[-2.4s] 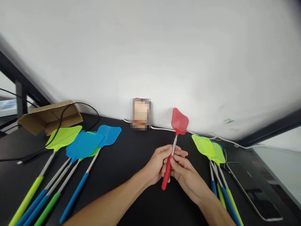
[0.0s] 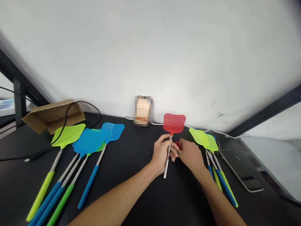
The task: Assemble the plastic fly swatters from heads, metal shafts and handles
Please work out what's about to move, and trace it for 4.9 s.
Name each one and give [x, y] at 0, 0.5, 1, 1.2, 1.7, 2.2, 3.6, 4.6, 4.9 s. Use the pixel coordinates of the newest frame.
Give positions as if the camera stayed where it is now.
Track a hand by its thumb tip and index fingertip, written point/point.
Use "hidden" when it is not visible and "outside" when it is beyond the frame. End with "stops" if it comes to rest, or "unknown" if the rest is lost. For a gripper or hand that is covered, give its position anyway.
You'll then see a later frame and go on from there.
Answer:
red fly swatter head: [174, 123] [181, 127] [184, 127] [192, 128] [210, 139] [197, 133] [186, 145] [175, 148] [177, 149]
telescopic metal shaft: [167, 158] [171, 164] [173, 164] [175, 168] [177, 170] [176, 169] [161, 148] [165, 151] [164, 152]
red handle grip: [178, 145] [174, 157] stops
left hand: [174, 139]/[173, 137] [179, 141]/[180, 146] [181, 143]/[181, 149] [184, 147]/[184, 153] [190, 155]/[186, 162] [186, 148]/[190, 154] [168, 129]/[165, 129] [165, 143]/[161, 148] [167, 144]/[161, 149]
right hand: [178, 145]/[180, 150] [182, 137]/[180, 139] [186, 135]/[185, 144] [184, 138]/[185, 145] [189, 141]/[194, 148] [202, 133]/[186, 133] [188, 138]/[192, 133] [175, 143]/[175, 146] [180, 144]/[182, 151]

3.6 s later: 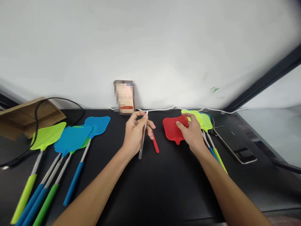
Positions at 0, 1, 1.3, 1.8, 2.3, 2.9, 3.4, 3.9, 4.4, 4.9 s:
red fly swatter head: [175, 128] [163, 134] [164, 134] [163, 130] stops
telescopic metal shaft: [143, 136] [154, 137] [153, 138] [152, 139] [152, 137] [153, 139] [152, 141] [151, 132] [133, 120] [133, 120]
red handle grip: [155, 143] [155, 143] [155, 143] [155, 140] [157, 143] [158, 138] [160, 133] [157, 133] [152, 142] [151, 141]
left hand: [149, 114]/[147, 115] [153, 129]/[150, 135] [155, 131]/[149, 136] [153, 132]/[149, 138] [154, 131]/[149, 138] [154, 134]/[150, 139] [154, 137]/[149, 142] [152, 131]/[150, 137] [132, 118]/[137, 121] [132, 117]/[137, 121]
right hand: [176, 121]/[181, 115] [164, 128]/[164, 131] [168, 129]/[170, 135] [159, 137]/[168, 142] [159, 141]/[168, 145] [159, 141]/[164, 145] [163, 137]/[169, 143] [161, 136]/[169, 142] [158, 143]/[161, 146] [156, 142]/[159, 145]

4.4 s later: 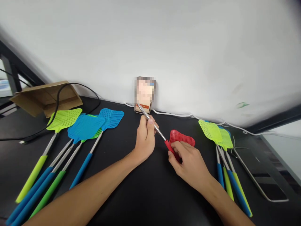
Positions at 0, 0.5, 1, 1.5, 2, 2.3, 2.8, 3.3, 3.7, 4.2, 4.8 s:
telescopic metal shaft: [151, 122] [152, 121] [152, 121] [157, 122] [155, 124] [155, 126] [161, 129] [160, 129] [165, 132] [177, 147] [198, 144]
red handle grip: [172, 151] [172, 149] [172, 149] [172, 148] [176, 148] [179, 146] [180, 149] [183, 150] [168, 161] [155, 174] [153, 170]
left hand: [152, 119]/[155, 124] [152, 118]/[155, 123] [153, 117]/[155, 123] [159, 120]/[161, 127] [156, 118]/[160, 129] [159, 118]/[153, 133] [168, 125]/[158, 140] [169, 127]/[160, 144] [169, 128]/[169, 142] [184, 141]/[177, 158] [191, 150]/[176, 161]
right hand: [172, 152]/[176, 155] [171, 150]/[174, 154] [170, 150]/[171, 151] [171, 150]/[171, 149] [174, 147]/[173, 146] [176, 146]/[175, 143] [176, 149]/[176, 147] [176, 149]/[175, 152] [168, 154]/[174, 163] [184, 139]/[180, 146] [219, 126]/[218, 132]

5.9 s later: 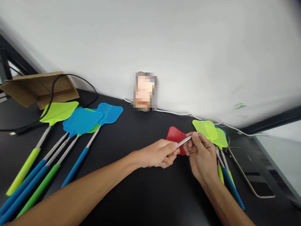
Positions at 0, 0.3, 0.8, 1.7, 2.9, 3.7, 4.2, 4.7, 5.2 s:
red fly swatter head: [177, 137] [177, 137] [177, 137] [177, 137] [180, 150] [185, 127] [205, 120] [204, 123] [208, 123]
telescopic metal shaft: [183, 142] [184, 143] [213, 146] [185, 143] [168, 127] [164, 132] [172, 148] [176, 153] [175, 152]
red handle grip: [151, 166] hidden hidden hidden [157, 151] [153, 163] [151, 171] [150, 173] [149, 173]
left hand: [181, 142]/[174, 156] [183, 143]/[175, 155] [190, 153]/[179, 165] [182, 146]/[175, 159] [169, 127]/[173, 128] [176, 133]/[172, 137] [181, 141]/[185, 152] [185, 148]/[191, 161] [184, 148]/[193, 160]
right hand: [193, 133]/[189, 136] [199, 131]/[193, 134] unknown

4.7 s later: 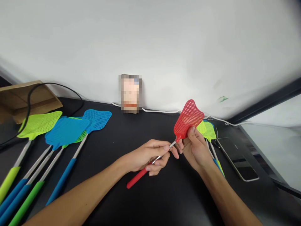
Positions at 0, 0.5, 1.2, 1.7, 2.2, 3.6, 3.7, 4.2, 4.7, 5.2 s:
red fly swatter head: [189, 119] [192, 119] [191, 120] [190, 118] [188, 118] [184, 121] [185, 123] [183, 125] [190, 125] [179, 122]
red handle grip: [138, 176] [138, 177] [136, 175] [137, 173] [136, 173] [139, 182] [140, 182] [141, 182] [139, 183] [140, 179]
left hand: [171, 146]/[178, 158] [171, 147]/[180, 158] [169, 145]/[178, 154] [169, 143]/[175, 153] [168, 143]/[174, 153] [170, 143]/[169, 154] [170, 143]/[170, 153] [170, 141]/[168, 151] [171, 145]/[169, 156] [168, 139]/[166, 149]
right hand: [190, 125]/[184, 138] [193, 126]/[182, 136] [190, 128]/[181, 138] [191, 126]/[181, 132] [188, 126]/[180, 136] [179, 135]/[185, 144] [178, 135]/[186, 144] [180, 134]/[179, 146] [181, 132]/[180, 137] [169, 153]/[170, 159]

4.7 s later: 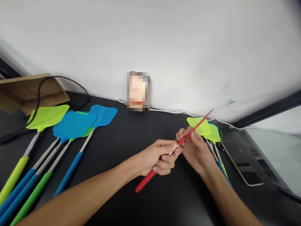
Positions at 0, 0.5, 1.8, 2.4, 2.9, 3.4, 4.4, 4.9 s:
red fly swatter head: [198, 126] [187, 122] [203, 124] [193, 124] stops
telescopic metal shaft: [171, 153] [166, 147] [209, 145] [204, 147] stops
red handle grip: [146, 180] [146, 176] [221, 181] [223, 172] stops
blue fly swatter: [84, 147] [84, 147] [84, 147] [84, 147] [91, 150] [152, 152] [170, 143] [166, 148]
left hand: [179, 144]/[176, 155] [175, 138]/[173, 148] [185, 150]/[189, 159] [71, 176]/[80, 167] [86, 164]/[90, 158] [150, 158]/[156, 167] [175, 136]/[175, 138] [175, 132]/[173, 140]
right hand: [190, 132]/[188, 138] [177, 153]/[177, 158] [211, 148]/[216, 153] [185, 128]/[185, 135] [165, 131]/[164, 137] [177, 124]/[169, 134] [180, 120]/[173, 125] [176, 122]/[172, 130]

